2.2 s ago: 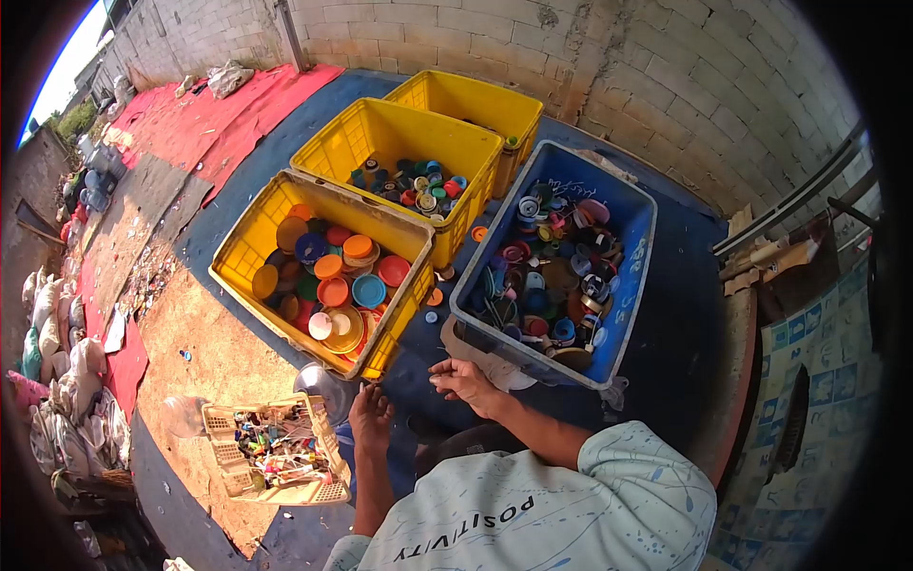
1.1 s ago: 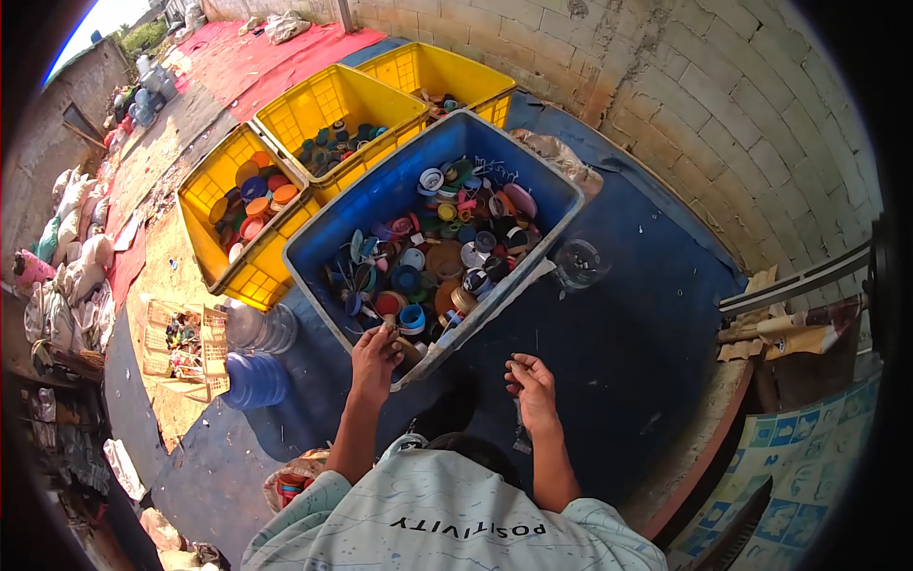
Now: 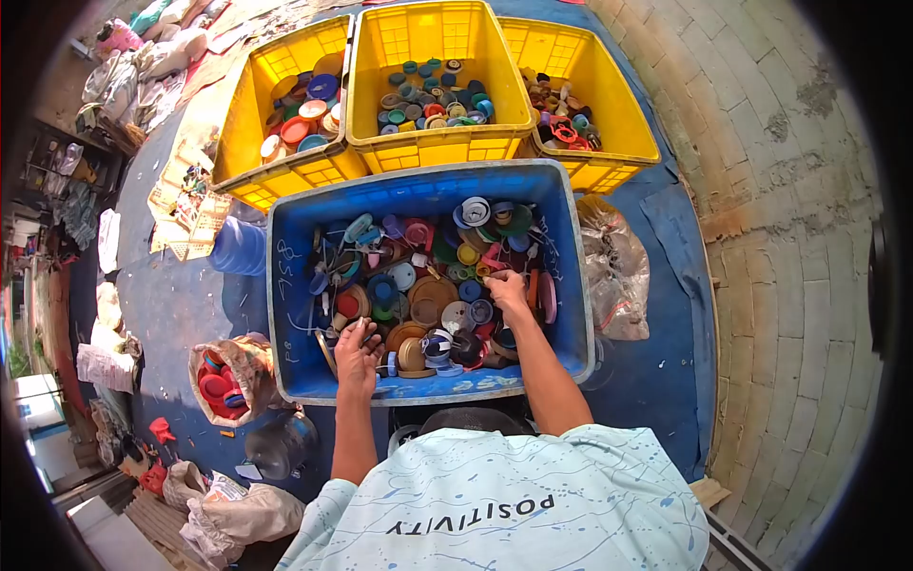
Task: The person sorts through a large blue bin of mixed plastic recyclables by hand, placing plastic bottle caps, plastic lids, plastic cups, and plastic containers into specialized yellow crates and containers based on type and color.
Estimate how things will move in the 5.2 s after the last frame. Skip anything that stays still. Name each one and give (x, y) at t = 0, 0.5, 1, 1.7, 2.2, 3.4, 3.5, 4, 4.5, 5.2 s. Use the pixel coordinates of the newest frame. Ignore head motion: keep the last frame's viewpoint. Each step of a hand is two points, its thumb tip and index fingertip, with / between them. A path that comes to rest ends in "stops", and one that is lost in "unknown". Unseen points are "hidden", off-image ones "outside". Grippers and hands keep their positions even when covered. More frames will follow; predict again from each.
small yellow nozzle cap: hidden hidden hidden hidden hidden (525, 322) (524, 321) (498, 323) (489, 310) (476, 291)
left hand: (362, 321)/(365, 321) (373, 340)/(377, 339) (357, 328)/(363, 328) (366, 312)/(371, 311) (371, 320)/(375, 321) (419, 269)/(422, 252) (418, 269)/(424, 251) (420, 276)/(420, 257) (395, 303)/(392, 302) (383, 311)/(389, 308)
right hand: (488, 278)/(495, 277) (475, 267)/(490, 265) (476, 267)/(491, 268) (460, 271)/(480, 270) (451, 278)/(465, 282) (527, 326)/(521, 307) (525, 321)/(519, 305) (490, 306)/(492, 307) (462, 278)/(465, 278) (462, 274)/(464, 277)

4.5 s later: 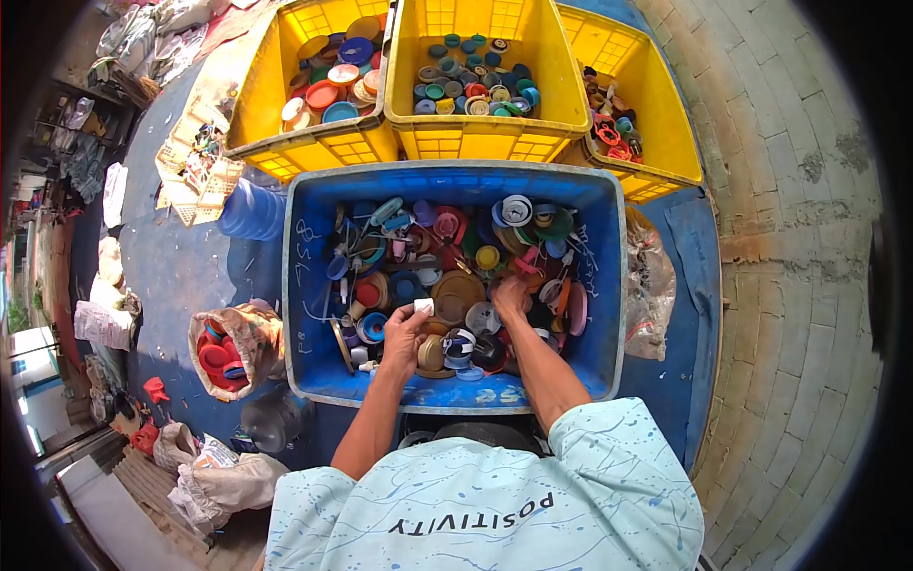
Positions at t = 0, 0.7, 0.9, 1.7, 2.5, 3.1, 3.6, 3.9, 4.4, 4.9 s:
small yellow nozzle cap: (526, 325) (514, 303) (514, 336) (612, 336) (693, 271) hidden hidden hidden hidden hidden
small white cap: (424, 307) (423, 318) (455, 330) (576, 331) (700, 240) hidden hidden hidden hidden hidden
green looped plastic piece: hidden (486, 284) (481, 306) (579, 316) (690, 235) hidden hidden hidden hidden hidden
left hand: (428, 308)/(423, 305) (418, 321)/(423, 316) (447, 332)/(460, 322) (578, 342)/(576, 321) (705, 246)/(697, 235) (687, 128)/(675, 128) (541, 240)/(547, 236) (435, 318)/(447, 311) (371, 349)/(382, 344) (364, 344)/(371, 342)
right hand: (494, 280)/(497, 279) (503, 284)/(503, 286) (505, 309)/(503, 309) (595, 328)/(595, 304) (694, 254)/(691, 248) (709, 158)/(693, 154) (680, 269)/(674, 260) (654, 299)/(654, 288) (496, 323)/(490, 309) (458, 287)/(447, 269)

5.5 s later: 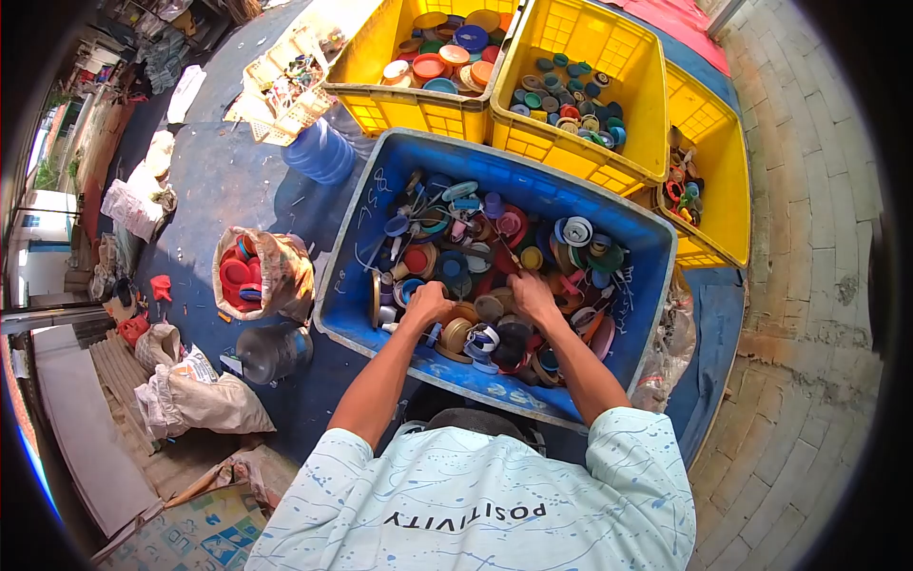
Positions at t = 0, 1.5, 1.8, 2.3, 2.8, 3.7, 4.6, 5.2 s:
large orange lid: (458, 317) (464, 275) (387, 299) (271, 360) (244, 323) (285, 161) (392, 63) (440, 18)
large tan lid: (501, 298) (552, 287) (499, 264) (306, 319) (278, 296) (333, 157) (436, 63) (468, 17)
left hand: (451, 303)/(442, 296) (440, 295)/(433, 286) (349, 355)/(346, 349) (227, 410)/(229, 405) (193, 360)/(197, 358) (222, 154)/(228, 155) (349, 29)/(350, 31) outside/(385, 7)
right hand: (516, 292)/(512, 282) (572, 311)/(577, 308) (515, 306)/(522, 299) (275, 366)/(281, 360) (234, 333)/(242, 329) (279, 155)/(289, 154) (399, 31)/(409, 33) (422, 4)/(434, 12)

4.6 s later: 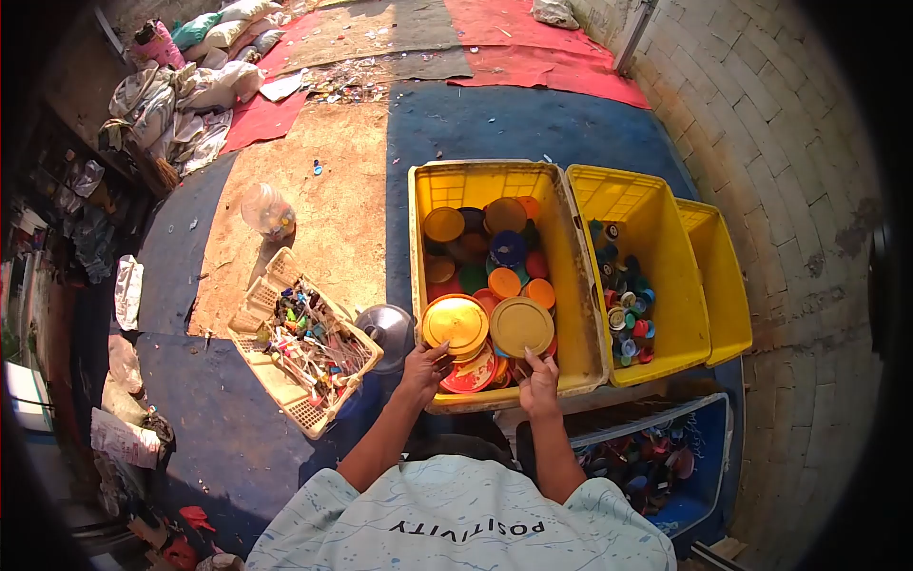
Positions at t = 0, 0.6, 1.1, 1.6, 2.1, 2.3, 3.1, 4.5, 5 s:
large orange lid: (455, 324) (470, 237) stops
large tan lid: (521, 327) (502, 231) stops
round white lid with dark center: (662, 420) (662, 420) (662, 420) (662, 420) (662, 420) (662, 420) (662, 420) (684, 479) (678, 475)
left hand: (446, 343)/(443, 341) (448, 267)/(451, 274) (434, 400)/(442, 404) (453, 507)/(455, 517) (587, 569)/(588, 566) outside (597, 545)/(598, 542) (652, 437)/(643, 436) (638, 421)/(629, 414)
right hand: (529, 350)/(533, 343) (511, 274)/(516, 273) (525, 413)/(531, 401) (520, 552)/(522, 545) outside outside (690, 491)/(689, 488) (714, 491)/(710, 486) (717, 490)/(713, 486)

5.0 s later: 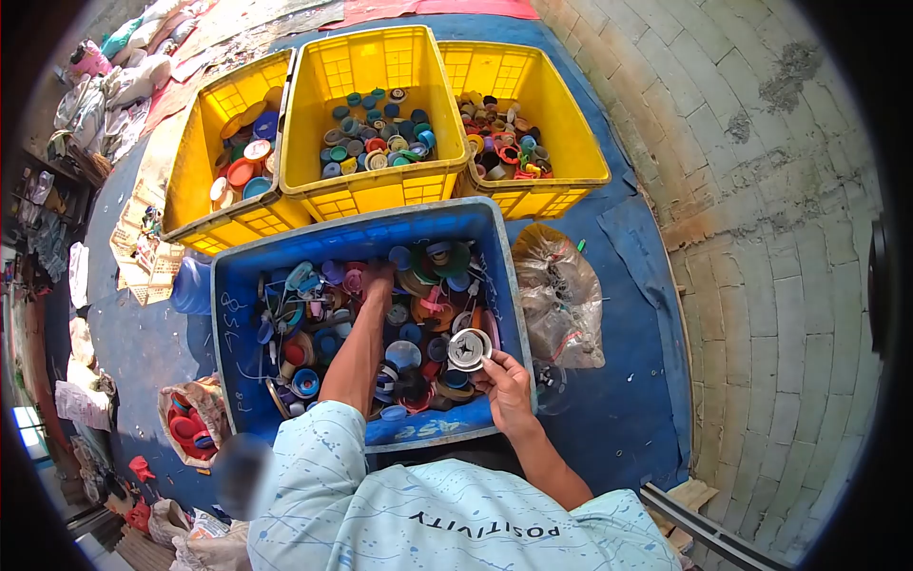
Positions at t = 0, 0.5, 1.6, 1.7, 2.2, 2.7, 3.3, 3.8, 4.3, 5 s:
round white lid with dark center: (469, 348) (460, 331) (396, 144) stops
small blue cap: (399, 257) (384, 270) hidden hidden hidden hidden hidden hidden hidden hidden
red cup-shaped cap: (355, 396) (355, 396) (355, 396) (355, 396) (355, 396) (347, 385) (336, 369) (421, 331) (442, 355) (466, 343)
left hand: (394, 265)/(383, 258) (378, 281)/(379, 285) (316, 325)/(324, 324) (313, 345)/(320, 344) (293, 377)/(298, 376) (254, 400)/(261, 394) (272, 393)/(278, 388) (316, 360)/(321, 359) (350, 302)/(345, 287) (372, 298)/(355, 280)
right hand: (488, 360)/(485, 353) (470, 347)/(467, 342) (433, 314)/(435, 308) (422, 329)/(424, 322) (370, 356)/(375, 348) (343, 396)/(343, 387) (336, 382)/(340, 352) (416, 331)/(432, 313) (448, 353)/(459, 338) (475, 342)/(483, 328)

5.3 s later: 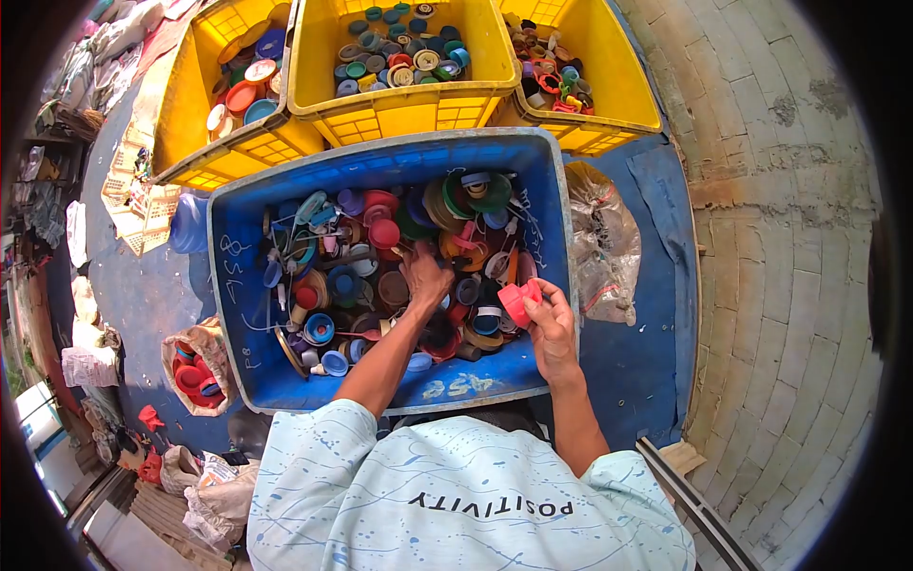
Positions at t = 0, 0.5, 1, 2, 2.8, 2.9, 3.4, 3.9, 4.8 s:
red cup-shaped cap: (521, 301) (521, 317) (535, 285) (579, 311) (572, 199) (571, 162) (559, 32) stops
pink ring-shaped plastic piece: (466, 237) (469, 239) (452, 281) (446, 378) (647, 194) (643, 164) hidden hidden hidden
left hand: (448, 260)/(427, 244) (474, 243)/(449, 232) (458, 290)/(441, 274) (436, 387)/(434, 368) (643, 196)/(639, 191) (637, 166)/(635, 164) (542, 120)/(543, 121) (421, 299)/(433, 295) (360, 313)/(371, 310)
right hand: (530, 302)/(534, 280) (542, 320)/(542, 296) (598, 306)/(580, 288) (626, 384)/(605, 366) (672, 224)/(659, 214) (682, 189)/(669, 176) (663, 184)/(654, 177) (606, 265)/(605, 254) (494, 267)/(512, 253)

